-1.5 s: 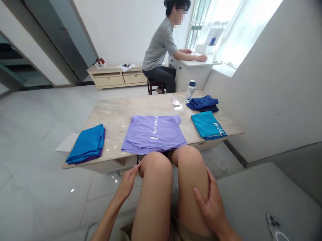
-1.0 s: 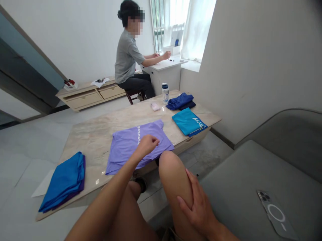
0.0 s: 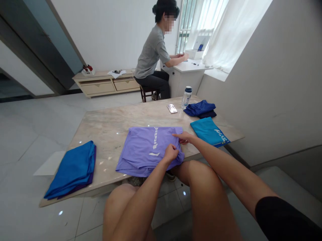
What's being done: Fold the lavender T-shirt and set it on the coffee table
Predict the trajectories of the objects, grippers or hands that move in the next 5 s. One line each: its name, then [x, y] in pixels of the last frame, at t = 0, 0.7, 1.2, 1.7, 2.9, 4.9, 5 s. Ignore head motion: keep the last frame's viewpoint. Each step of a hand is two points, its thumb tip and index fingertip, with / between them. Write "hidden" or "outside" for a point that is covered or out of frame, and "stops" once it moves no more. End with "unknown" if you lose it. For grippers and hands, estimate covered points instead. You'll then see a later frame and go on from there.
lavender T-shirt: [150, 149] [143, 151] [143, 153] [141, 153] [141, 159] [126, 142] [125, 143]
left hand: [177, 151]/[178, 149] [136, 157]/[136, 160] [130, 156]/[129, 153] [118, 161]/[118, 162] [122, 158]/[123, 159] [107, 144]/[108, 145] [107, 145]/[107, 144]

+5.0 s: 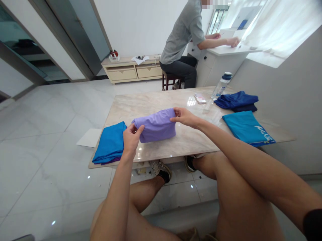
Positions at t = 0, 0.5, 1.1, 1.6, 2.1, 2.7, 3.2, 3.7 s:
lavender T-shirt: [155, 126] [153, 126] [160, 136] [164, 143] [164, 145] [98, 131] [110, 141] [110, 141]
left hand: [145, 124]/[142, 124] [136, 121]/[132, 127] [139, 127]/[138, 130] [150, 137]/[145, 139] [153, 139]/[151, 137] [72, 124]/[76, 124] [92, 159]/[95, 159] [126, 148]/[127, 143]
right hand: [167, 120]/[168, 116] [168, 114]/[169, 111] [170, 117]/[172, 115] [175, 131]/[176, 132] [172, 123]/[172, 124] [173, 125]/[173, 127] [178, 125]/[179, 126] [180, 125]/[180, 128]

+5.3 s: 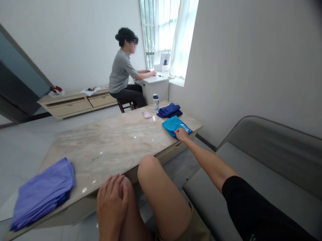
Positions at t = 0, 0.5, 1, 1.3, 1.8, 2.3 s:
teal T-shirt with white print: [176, 125] [151, 112] [96, 134] [94, 135] [53, 174] [77, 122]
left hand: [124, 185]/[124, 177] [110, 189]/[113, 182] [129, 141]/[115, 131] [73, 125]/[79, 130] outside outside
right hand: [176, 131]/[175, 133] [157, 84]/[158, 86] [106, 84]/[116, 93] [115, 68]/[120, 76] [88, 99]/[99, 77] [106, 37]/[107, 43]

